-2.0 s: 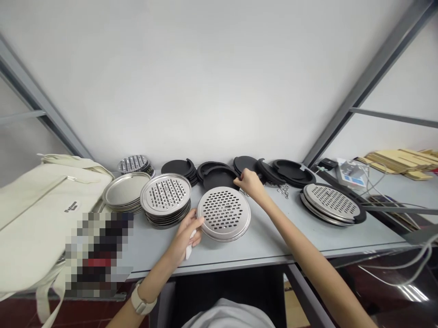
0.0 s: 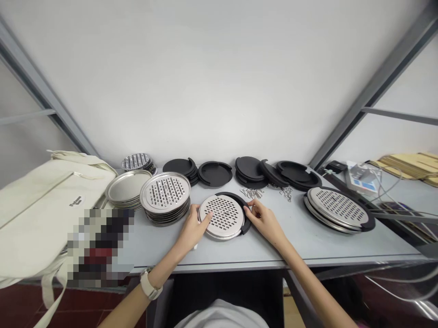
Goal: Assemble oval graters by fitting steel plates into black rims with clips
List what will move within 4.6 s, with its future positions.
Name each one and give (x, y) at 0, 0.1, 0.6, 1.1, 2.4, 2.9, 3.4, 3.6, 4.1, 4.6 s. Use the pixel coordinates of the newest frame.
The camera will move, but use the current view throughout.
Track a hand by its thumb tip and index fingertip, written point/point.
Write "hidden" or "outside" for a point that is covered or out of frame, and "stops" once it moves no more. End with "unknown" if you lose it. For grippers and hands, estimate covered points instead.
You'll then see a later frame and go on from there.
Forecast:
perforated steel grater plate: (223, 216) (223, 216) (222, 216) (223, 215) (224, 221) (220, 226) (222, 228) stops
black plastic rim base: (229, 213) (228, 213) (228, 214) (229, 214) (229, 221) (221, 224) stops
small metal clip: hidden hidden hidden hidden hidden hidden (236, 211) (240, 216) (238, 202) (234, 205)
right hand: (246, 207)/(248, 210) (246, 208)/(249, 211) (247, 209)/(246, 207) (246, 209)/(244, 207) (238, 197)/(255, 213) (240, 196)/(239, 215) (240, 207)/(236, 203) (237, 205)/(234, 209) (240, 197)/(239, 205) (238, 206)/(237, 207)

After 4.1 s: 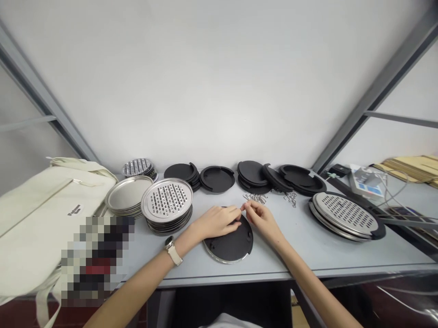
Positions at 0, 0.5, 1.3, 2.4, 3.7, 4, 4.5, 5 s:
perforated steel grater plate: (228, 239) (227, 240) (227, 239) (227, 238) (231, 226) (231, 225) (223, 232) (221, 231)
black plastic rim base: (229, 236) (228, 238) (228, 236) (227, 235) (231, 223) (231, 222) (223, 230) (221, 229)
small metal clip: (242, 210) (238, 213) (237, 213) (249, 227) (248, 212) (244, 208) (246, 212) (248, 216)
left hand: (240, 226)/(239, 224) (233, 215)/(239, 208) (229, 212)/(227, 214) (229, 238)/(214, 230) (234, 214)/(232, 217) (214, 208)/(218, 204) (208, 222)/(210, 222) (240, 226)/(232, 219)
right hand: (244, 205)/(243, 213) (242, 214)/(241, 215) (241, 218)/(240, 217) (247, 211)/(248, 215) (249, 209)/(247, 209) (246, 206)/(243, 206) (223, 200)/(222, 200) (252, 213)/(248, 212)

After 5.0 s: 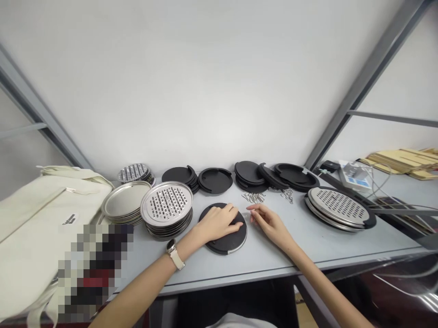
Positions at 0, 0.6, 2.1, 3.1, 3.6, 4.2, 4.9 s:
small metal clip: (249, 214) (237, 215) (238, 217) (242, 213) (241, 214) (244, 216) (247, 218)
left hand: (241, 224)/(233, 218) (237, 222)/(234, 216) (235, 213)/(234, 215) (237, 216)/(234, 217) (241, 226)/(245, 226) stops
right hand: (253, 211)/(248, 210) (241, 217)/(240, 218) (245, 219)/(246, 225) (247, 216)/(250, 226) (246, 215)/(245, 221) (247, 217)/(243, 212) (247, 220)/(242, 216)

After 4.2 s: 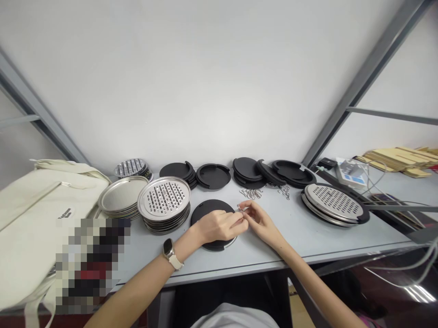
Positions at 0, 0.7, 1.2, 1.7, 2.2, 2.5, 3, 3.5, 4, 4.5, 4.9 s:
perforated steel grater plate: (215, 227) (215, 226) (216, 226) (215, 226) (215, 227) (214, 227) (216, 227) (221, 235) stops
black plastic rim base: (214, 226) (214, 225) (215, 226) (214, 226) (214, 226) (214, 226) (215, 227) (221, 234) stops
left hand: (239, 221)/(242, 223) (238, 220)/(241, 220) (236, 215)/(237, 215) (236, 221)/(238, 223) (237, 222)/(238, 225) (237, 222)/(237, 225) (239, 224)/(225, 215) (234, 224)/(230, 223) (236, 223)/(234, 220) stops
right hand: (243, 212)/(240, 207) (244, 215)/(238, 211) (244, 213)/(241, 213) (242, 213)/(243, 213) (242, 215)/(238, 215) (241, 220)/(239, 225) (245, 208)/(244, 214) (240, 213)/(239, 215) (241, 214)/(239, 215) (241, 214)/(243, 216) (241, 216)/(238, 216)

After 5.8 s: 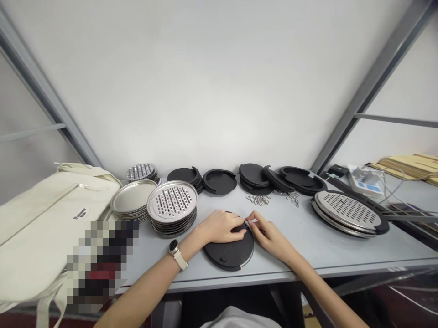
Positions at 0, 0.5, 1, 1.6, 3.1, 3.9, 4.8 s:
left hand: (244, 232)/(237, 230) (245, 232)/(238, 230) (245, 232)/(246, 220) (245, 232)/(244, 225) (246, 232)/(248, 225) stops
right hand: (250, 222)/(250, 227) (250, 222)/(249, 229) (250, 222)/(252, 229) (249, 222)/(252, 229) (249, 223)/(253, 235) stops

